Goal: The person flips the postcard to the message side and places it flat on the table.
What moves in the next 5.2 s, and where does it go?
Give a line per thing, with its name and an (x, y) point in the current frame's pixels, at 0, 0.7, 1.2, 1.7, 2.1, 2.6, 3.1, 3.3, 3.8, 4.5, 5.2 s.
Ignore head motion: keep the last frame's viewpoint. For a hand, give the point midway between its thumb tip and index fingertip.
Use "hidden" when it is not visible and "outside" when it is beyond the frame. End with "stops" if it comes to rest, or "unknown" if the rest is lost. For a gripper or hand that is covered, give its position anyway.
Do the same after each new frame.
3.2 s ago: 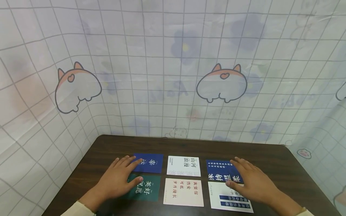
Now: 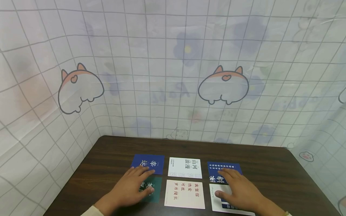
left hand: (155, 177) (157, 178) (159, 178) (160, 178) (162, 179) (164, 180) (165, 181) (166, 181) (167, 182) stops
right hand: (214, 179) (212, 180) (209, 181) (208, 182) (206, 182) (204, 183) (203, 184) (202, 185) (200, 187) (199, 189) (198, 189)

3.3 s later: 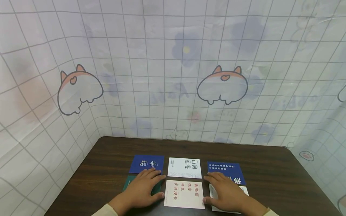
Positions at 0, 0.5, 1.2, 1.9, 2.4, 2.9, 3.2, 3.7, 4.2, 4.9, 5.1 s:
right hand: (201, 185) (199, 187) (199, 189) (198, 189) (198, 191) (198, 191) (199, 191) (199, 190) (199, 186) (201, 181) (200, 181)

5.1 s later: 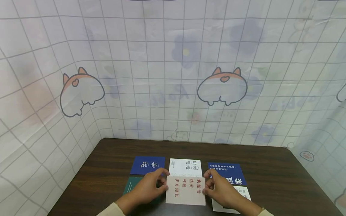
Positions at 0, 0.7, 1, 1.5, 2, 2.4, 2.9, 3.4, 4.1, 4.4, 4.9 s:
left hand: (169, 178) (167, 180) (167, 179) (168, 179) (167, 180) (166, 181) (167, 181) (170, 183) (170, 188) stops
right hand: (201, 181) (201, 183) (201, 183) (201, 182) (202, 183) (203, 184) (202, 183) (200, 185) (199, 189) stops

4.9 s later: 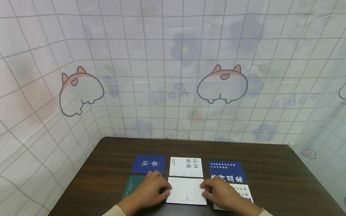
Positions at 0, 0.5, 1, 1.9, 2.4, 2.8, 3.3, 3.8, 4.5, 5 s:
left hand: (170, 188) (171, 189) (171, 189) (177, 186) (182, 187) (186, 188) (189, 189) (193, 190) (199, 189) (202, 188)
right hand: (200, 189) (200, 190) (200, 190) (206, 187) (211, 187) (214, 189) (217, 190) (220, 190) (224, 190) (228, 190)

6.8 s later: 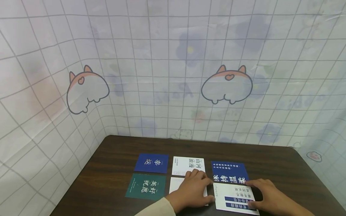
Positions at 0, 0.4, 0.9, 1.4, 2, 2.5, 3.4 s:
white postcard with blue stripes: (236, 199) (236, 199) (236, 199) (236, 199) (234, 199) (235, 198) (235, 191)
left hand: (212, 187) (213, 188) (213, 188) (213, 188) (213, 188) (213, 185) (213, 178)
right hand: (242, 190) (244, 191) (243, 192) (243, 194) (243, 193) (244, 187) (249, 187)

